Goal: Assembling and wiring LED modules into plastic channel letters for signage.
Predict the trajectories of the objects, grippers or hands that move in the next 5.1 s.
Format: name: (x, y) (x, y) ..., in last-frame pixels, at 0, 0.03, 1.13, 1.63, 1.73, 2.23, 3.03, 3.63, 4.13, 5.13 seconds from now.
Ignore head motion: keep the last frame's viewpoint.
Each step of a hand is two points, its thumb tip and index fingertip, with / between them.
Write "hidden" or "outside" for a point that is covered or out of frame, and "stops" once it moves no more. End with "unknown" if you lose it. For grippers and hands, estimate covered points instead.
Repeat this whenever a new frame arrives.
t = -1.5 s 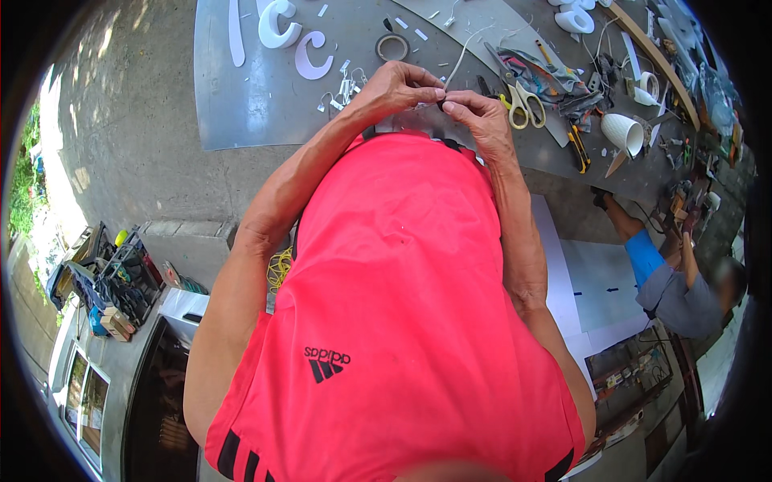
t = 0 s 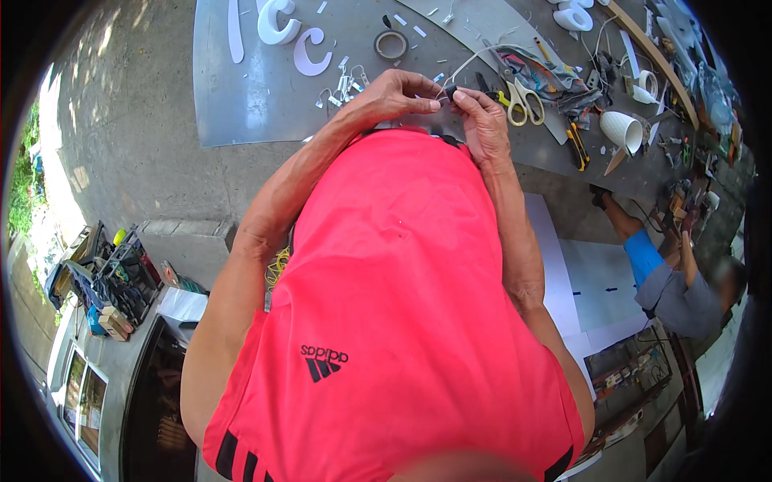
wired LED module string: (444, 89) (444, 90) (426, 86) (421, 81) (420, 81) (423, 78) (429, 68) (432, 69) (430, 65) (413, 69)
short piece of black tape: (450, 92) (450, 92) (430, 92) (424, 86) (423, 86) (426, 81) (434, 69) (435, 71) (433, 67) (416, 76)
left hand: (437, 99)/(439, 95) (437, 99)/(439, 95) (420, 91)/(418, 86) (413, 89)/(411, 81) (413, 90)/(412, 82) (416, 89)/(411, 85) (428, 76)/(423, 68) (429, 75)/(428, 75) (423, 69)/(422, 64) (404, 73)/(405, 66)
right hand: (458, 98)/(456, 91) (458, 98)/(455, 91) (437, 92)/(433, 94) (430, 84)/(426, 85) (429, 83)/(426, 84) (434, 80)/(427, 77) (445, 68)/(436, 63) (447, 70)/(438, 66) (443, 68)/(434, 64) (422, 71)/(411, 64)

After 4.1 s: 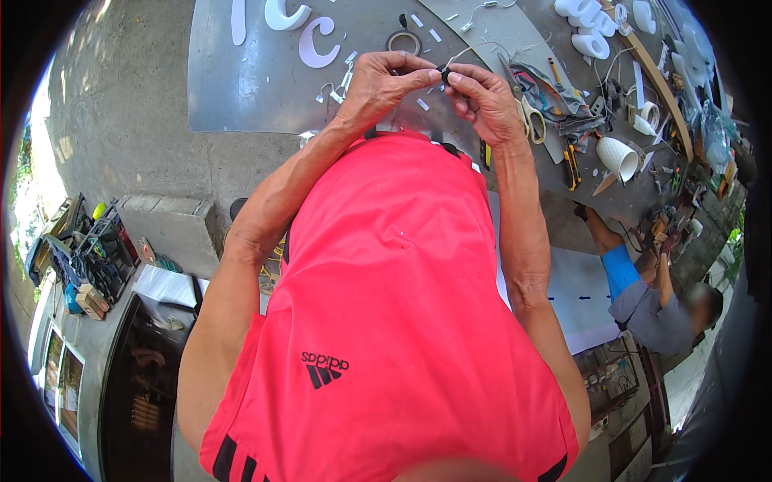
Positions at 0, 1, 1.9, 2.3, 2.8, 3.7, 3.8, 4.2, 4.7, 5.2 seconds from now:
wired LED module string: (442, 72) (424, 74) (426, 81) (422, 85) (425, 88) (436, 104) (435, 104) (432, 102) (434, 109) (441, 114)
short piece of black tape: (444, 75) (426, 83) (429, 90) (424, 94) (422, 97) (437, 113) (437, 110) (434, 108) (442, 105) (447, 104)
left hand: (434, 76)/(432, 70) (414, 77)/(416, 70) (419, 86)/(419, 83) (413, 86)/(418, 86) (410, 92)/(418, 86) (428, 111)/(428, 105) (426, 107)/(427, 105) (421, 104)/(425, 105) (426, 115)/(426, 108) (429, 122)/(430, 114)
right hand: (454, 77)/(445, 71) (433, 78)/(422, 69) (442, 87)/(434, 80) (450, 87)/(426, 83) (433, 87)/(434, 90) (448, 104)/(442, 95) (449, 107)/(441, 95) (448, 116)/(437, 97) (440, 116)/(439, 101) (443, 117)/(447, 111)

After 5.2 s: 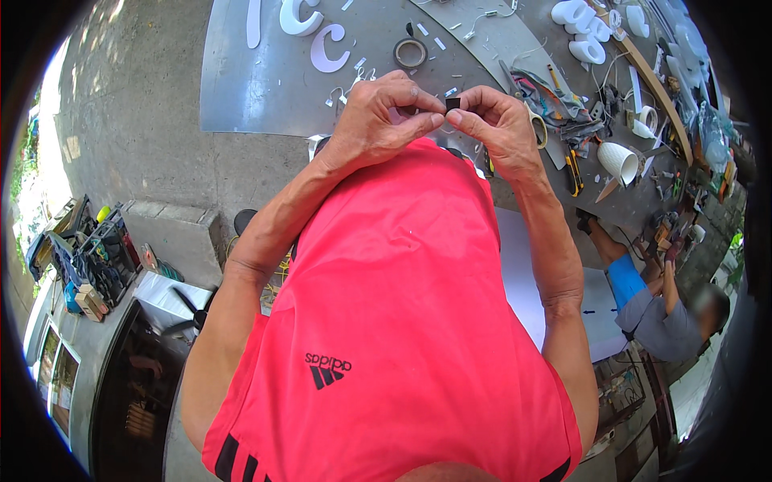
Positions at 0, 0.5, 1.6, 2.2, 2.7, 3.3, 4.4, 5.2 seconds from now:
wired LED module string: (446, 113) (443, 107) (444, 107) (440, 108) (431, 117) (434, 115) (455, 127) (443, 120)
short piece of black tape: (452, 104) (448, 96) (444, 107) (442, 110) (438, 116) (441, 119) (455, 125) (443, 116)
left hand: (435, 121)/(436, 114) (432, 105)/(432, 107) (435, 114)/(440, 101) (429, 109)/(427, 111) (424, 105)/(429, 110) (428, 115)/(433, 113) (448, 131)/(443, 127) (442, 123)/(438, 120)
right hand: (449, 116)/(452, 111) (449, 116)/(459, 101) (450, 117)/(456, 108) (452, 118)/(452, 96) (451, 118)/(444, 97) (452, 121)/(445, 103) (454, 138)/(461, 107) (457, 127)/(456, 117)

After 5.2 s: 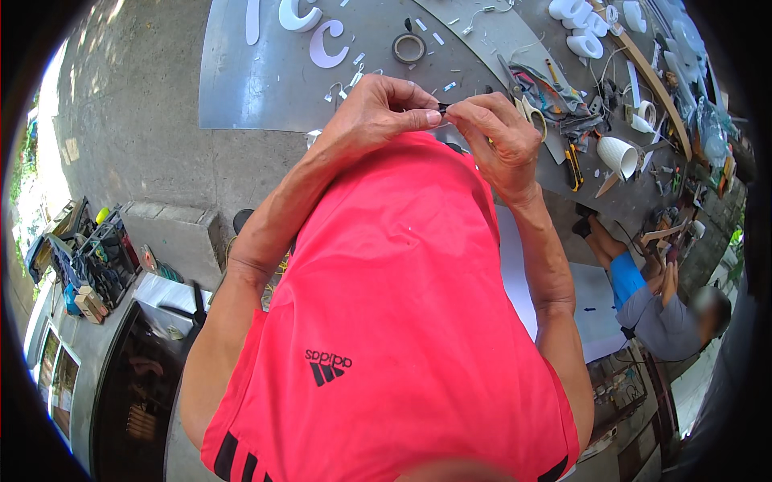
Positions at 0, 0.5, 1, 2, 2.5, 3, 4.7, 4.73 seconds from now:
wired LED module string: (443, 112) (441, 116) (444, 117) (434, 125) (431, 124) (435, 124) (439, 113) (436, 109)
short piece of black tape: (443, 108) (442, 115) (444, 117) (439, 124) (436, 123) (437, 122) (438, 112) (437, 108)
left hand: (442, 116)/(438, 113) (434, 120)/(431, 110) (438, 122)/(444, 106) (425, 120)/(430, 119) (423, 118)/(430, 117) (429, 125)/(433, 123) (432, 114)/(428, 111) (432, 109)/(427, 106)

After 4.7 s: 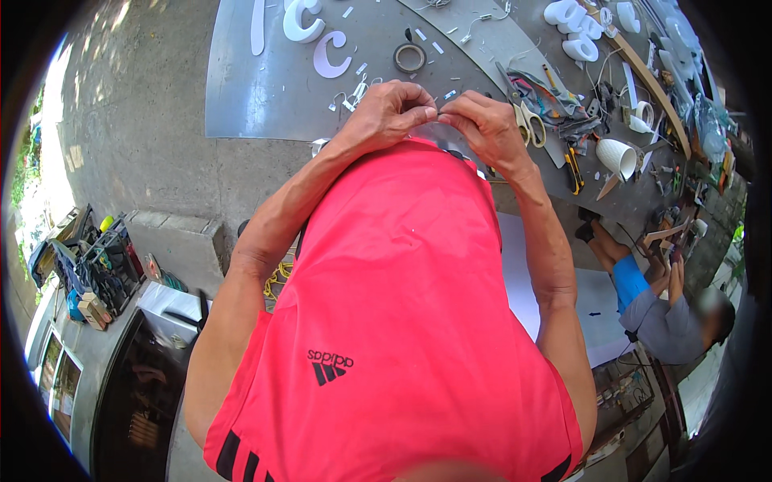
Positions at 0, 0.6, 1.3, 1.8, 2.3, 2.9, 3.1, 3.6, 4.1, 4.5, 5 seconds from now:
wired LED module string: (437, 116) (464, 107) stops
roll of black electrical tape: (409, 58) (409, 58) (425, 67) (424, 93) (423, 115) (422, 156) (420, 155) (410, 139) (398, 132) (400, 133) (402, 143)
cream-handled scissors: (527, 120) (527, 120) (527, 120) (527, 120) (527, 120) (527, 120) (527, 120) (522, 120) (546, 137) (500, 182) (490, 162)
left hand: (434, 117)/(429, 114) (387, 64)/(385, 48) (431, 82)/(425, 57) (433, 112)/(427, 81) (443, 128)/(435, 84) (451, 161)/(469, 96) (448, 161)/(467, 104) (436, 146)/(461, 79) (429, 150)/(468, 49) (431, 153)/(478, 42) (435, 165)/(484, 51)
right hand: (444, 121)/(447, 114) (466, 69)/(460, 63) (463, 52)/(453, 50) (458, 77)/(461, 77) (477, 68)/(478, 78) (475, 64)/(472, 98) (474, 65)/(476, 95) (523, 130)/(532, 121) (525, 164)/(526, 143) (503, 221)/(496, 188) (489, 206)/(484, 175)

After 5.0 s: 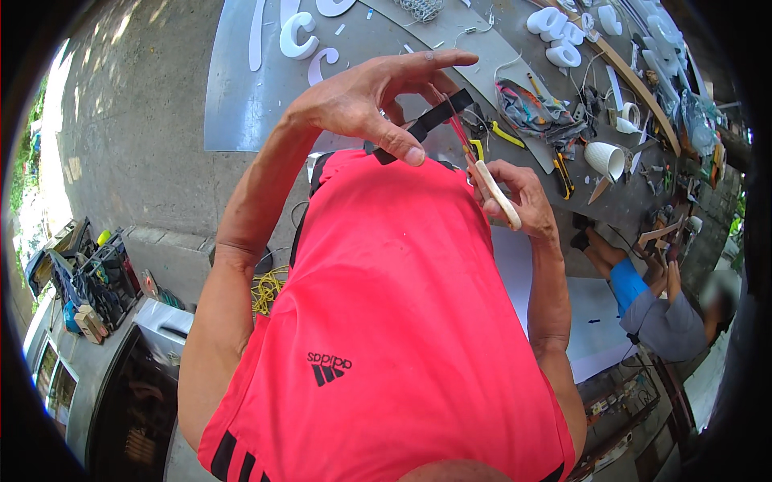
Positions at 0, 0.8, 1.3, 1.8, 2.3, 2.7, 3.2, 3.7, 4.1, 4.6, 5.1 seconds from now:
wired LED module string: (448, 110) (448, 110) (448, 110) (448, 110) (448, 110) (448, 110) (419, 122) (423, 116) (428, 102) (427, 97) (424, 96)
roll of black electrical tape: (391, 147) (392, 148) (384, 144) (389, 98) (392, 68) stops
cream-handled scissors: (478, 166) (477, 162) (471, 165) (538, 120) stops
short piece of black tape: hidden hidden (462, 91) (413, 20) (433, 71) (441, 77) (448, 122) (434, 110) (448, 90) (437, 109) (424, 103)
left hand: (422, 165)/(467, 59) (422, 167)/(466, 60) (418, 163)/(463, 55) (424, 78)/(425, 19) (407, 63)/(424, 57) (436, 88)/(433, 63) (412, 132)/(404, 117) (415, 120)/(411, 113) (426, 113)/(426, 97) (420, 103)/(417, 99) (415, 103)/(413, 100)
right hand: (479, 209)/(473, 180) (476, 203)/(473, 180) (474, 196)/(475, 171) (540, 133)/(547, 126) (440, 89)/(446, 71) (452, 88)/(447, 82) (452, 121)/(448, 122) (441, 112)/(433, 111) (458, 96)/(450, 89) (446, 110)/(441, 107) (432, 105)/(424, 100)

